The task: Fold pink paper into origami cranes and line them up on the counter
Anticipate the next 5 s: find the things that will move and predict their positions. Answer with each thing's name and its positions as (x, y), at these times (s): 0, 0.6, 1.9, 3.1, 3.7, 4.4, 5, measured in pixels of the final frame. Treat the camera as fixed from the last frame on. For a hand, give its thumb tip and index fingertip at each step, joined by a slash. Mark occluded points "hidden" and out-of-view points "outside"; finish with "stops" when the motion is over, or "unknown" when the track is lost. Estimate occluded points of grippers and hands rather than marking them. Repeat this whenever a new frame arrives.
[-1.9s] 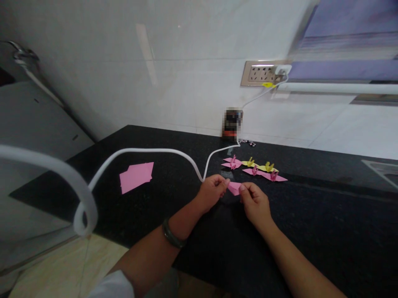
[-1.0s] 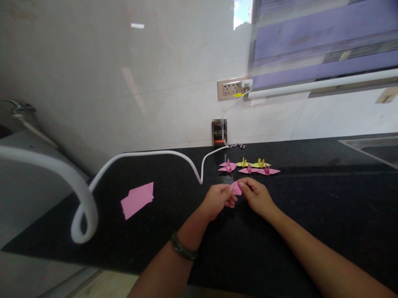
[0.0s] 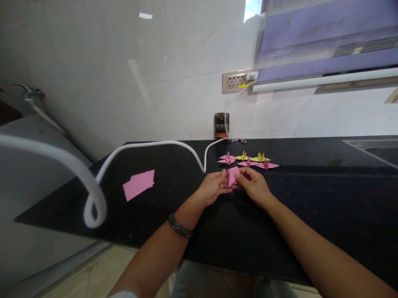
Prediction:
folded pink origami paper: (233, 175) (231, 177) (234, 185) (233, 184) (232, 184) (233, 181) (232, 177)
left hand: (227, 171)/(235, 178) (231, 177)/(232, 179) (233, 176)/(233, 182) (235, 176)/(232, 180) (233, 176)/(232, 181) (235, 177)/(234, 182) (235, 180)/(236, 185)
right hand: (237, 176)/(233, 174) (234, 177)/(234, 178) (238, 179)/(234, 178) (235, 174)/(238, 180) (235, 179)/(237, 182) (238, 175)/(239, 179) (236, 178)/(232, 175)

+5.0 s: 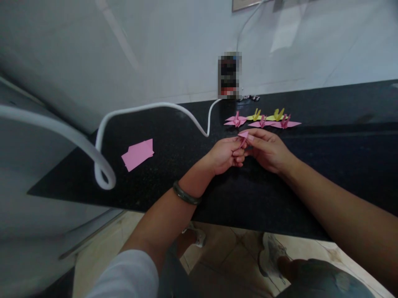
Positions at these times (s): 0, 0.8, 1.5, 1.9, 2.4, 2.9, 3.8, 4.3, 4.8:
folded pink origami paper: (244, 138) (242, 142) (244, 145) (244, 147) (242, 146) (241, 147) (245, 140) (236, 143) (239, 140)
left hand: (247, 142)/(247, 147) (243, 138)/(243, 136) (243, 141)/(241, 138) (242, 136)/(242, 143) (243, 138)/(241, 141) (243, 138)/(240, 142) (248, 145)/(246, 146) (235, 131)/(235, 139) (238, 134)/(239, 137)
right hand: (249, 139)/(243, 136) (245, 141)/(246, 140) (246, 141)/(246, 137) (248, 140)/(247, 138) (244, 140)/(243, 143) (245, 141)/(245, 145) (249, 136)/(250, 141) (242, 147)/(243, 150) (241, 147)/(240, 146)

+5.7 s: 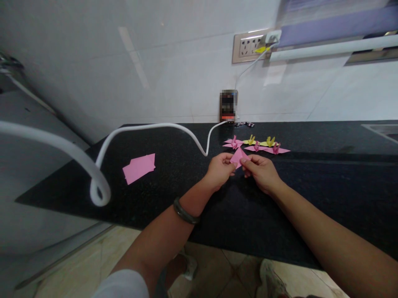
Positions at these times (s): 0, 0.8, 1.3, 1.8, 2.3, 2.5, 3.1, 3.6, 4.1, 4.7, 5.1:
left hand: (240, 165)/(239, 161) (234, 159)/(236, 157) stops
right hand: (243, 160)/(244, 166) (251, 154)/(243, 157) (245, 159)/(241, 160) (247, 159)/(241, 160) (247, 161)/(241, 158) (246, 161)/(241, 158) (246, 159)/(242, 160) (246, 160)/(242, 160) (247, 160)/(243, 161) (247, 163)/(245, 157) (244, 162)/(241, 161)

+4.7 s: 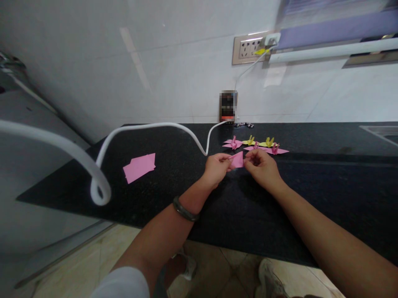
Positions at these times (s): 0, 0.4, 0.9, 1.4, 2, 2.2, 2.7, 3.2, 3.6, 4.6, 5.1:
left hand: (233, 160)/(235, 158) (233, 159)/(235, 158) (238, 164)/(240, 162) (236, 164)/(238, 162) (236, 164)/(239, 162) (236, 165)/(239, 163) (236, 166)/(241, 164) (236, 165)/(240, 164) (237, 163)/(241, 165) (238, 165)/(242, 166) (238, 166)/(241, 170)
right hand: (246, 163)/(244, 158) (243, 162)/(241, 161) (246, 159)/(245, 160) (243, 163)/(241, 163) (246, 158)/(238, 164) (242, 163)/(237, 158) (242, 164)/(237, 164) (240, 165)/(240, 162) (241, 164)/(240, 156) (240, 166)/(238, 162) (241, 165)/(239, 162)

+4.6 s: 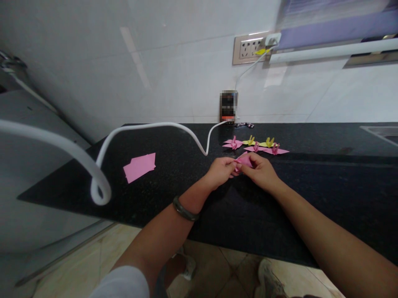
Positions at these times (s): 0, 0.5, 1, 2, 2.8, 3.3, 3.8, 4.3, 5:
folded pink origami paper: (244, 161) (244, 164) (245, 164) (239, 159) (239, 162) (241, 164) (240, 164) (239, 166) (241, 171)
left hand: (238, 165)/(242, 166) (238, 166)/(241, 170) (238, 167)/(240, 173) (237, 160)/(243, 163) (240, 159)/(241, 165) (242, 162)/(240, 166) (245, 172)/(242, 165) (246, 174)/(245, 169) (238, 157)/(244, 168)
right hand: (240, 166)/(239, 162) (241, 165)/(239, 162) (242, 163)/(241, 160) (242, 164)/(239, 164) (240, 166)/(237, 168) (244, 161)/(241, 167) (243, 162)/(242, 167) (244, 161)/(241, 149) (244, 161)/(242, 162)

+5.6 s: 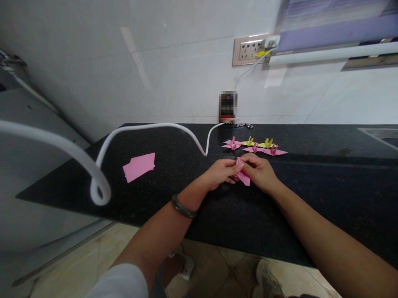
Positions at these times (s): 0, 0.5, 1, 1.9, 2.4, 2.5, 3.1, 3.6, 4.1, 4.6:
folded pink origami paper: (243, 173) (233, 166) (232, 163) (237, 164) (241, 164) (241, 165) (240, 162) (239, 160) (236, 159) (239, 165)
left hand: (242, 165)/(244, 171) (234, 155)/(235, 165) (231, 153)/(234, 162) (234, 155)/(239, 162) (239, 165)/(240, 167) (239, 165)/(241, 169) (238, 164)/(240, 168) (236, 158)/(242, 161) (235, 157)/(243, 163) (239, 160)/(244, 166)
right hand: (240, 164)/(237, 165) (244, 160)/(240, 163) (236, 171)/(231, 168) (241, 164)/(239, 166) (242, 163)/(239, 162) (242, 162)/(239, 162) (243, 161)/(240, 162) (240, 164)/(237, 164) (241, 165)/(235, 167) (245, 159)/(242, 154)

